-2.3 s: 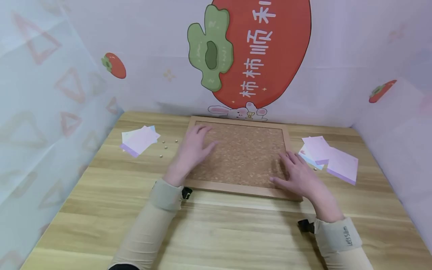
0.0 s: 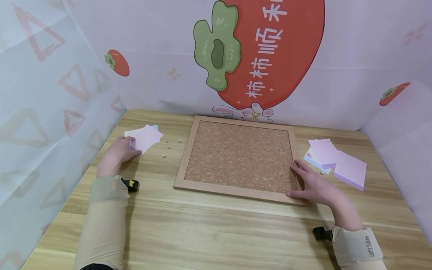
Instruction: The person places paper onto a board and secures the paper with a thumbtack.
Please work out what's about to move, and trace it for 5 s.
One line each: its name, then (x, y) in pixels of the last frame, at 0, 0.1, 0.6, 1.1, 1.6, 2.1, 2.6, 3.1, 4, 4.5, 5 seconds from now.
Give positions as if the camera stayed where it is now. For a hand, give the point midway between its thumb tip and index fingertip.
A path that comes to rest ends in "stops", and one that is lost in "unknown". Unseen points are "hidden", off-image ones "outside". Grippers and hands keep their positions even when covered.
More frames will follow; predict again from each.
pink note paper with purple stripe: (144, 140) (144, 140) (146, 140) (146, 137) (147, 132) (151, 133) (164, 127) (174, 129) (196, 135) (206, 137) (211, 136)
left hand: (131, 146) (131, 146) (131, 145) (131, 144) (132, 142) (135, 129) (150, 124) (162, 127) (182, 135) (193, 137) (198, 135)

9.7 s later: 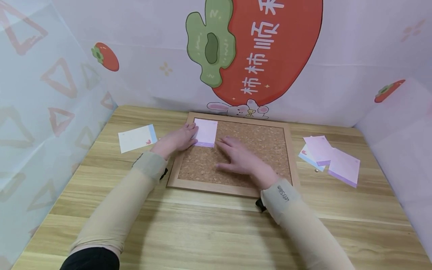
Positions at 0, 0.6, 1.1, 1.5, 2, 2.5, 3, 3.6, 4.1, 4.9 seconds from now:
small gold thumbtack: hidden hidden hidden hidden (158, 154) (158, 154) (158, 154) (158, 154) (158, 153) (165, 147)
right hand: (212, 154) (203, 153) (203, 154) unknown

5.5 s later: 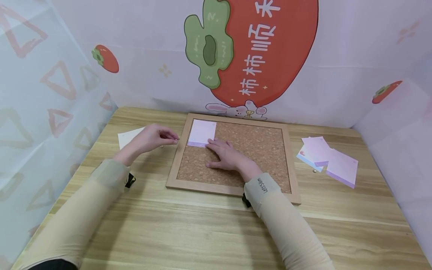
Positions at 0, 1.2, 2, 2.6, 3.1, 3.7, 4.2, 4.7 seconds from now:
small gold thumbtack: (178, 141) (191, 134) (198, 124) (204, 121) stops
left hand: (173, 142) (186, 136) (193, 125) (200, 122) stops

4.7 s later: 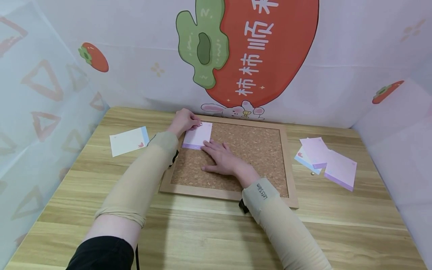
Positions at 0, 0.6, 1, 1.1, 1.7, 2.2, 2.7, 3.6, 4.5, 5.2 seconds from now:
left hand: (197, 123) (197, 123) (197, 122) (197, 122) (197, 122) (196, 122) (196, 122) (194, 123) (186, 122) (185, 142)

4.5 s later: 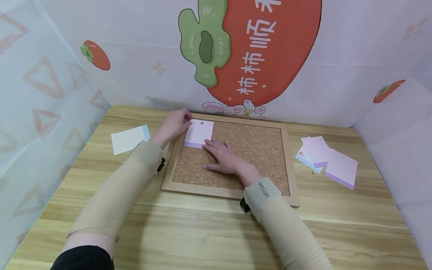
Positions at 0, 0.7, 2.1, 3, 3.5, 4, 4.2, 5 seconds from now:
left hand: (187, 120) (186, 141) (186, 141) (184, 141) (168, 136) (137, 130) (128, 130) (112, 138)

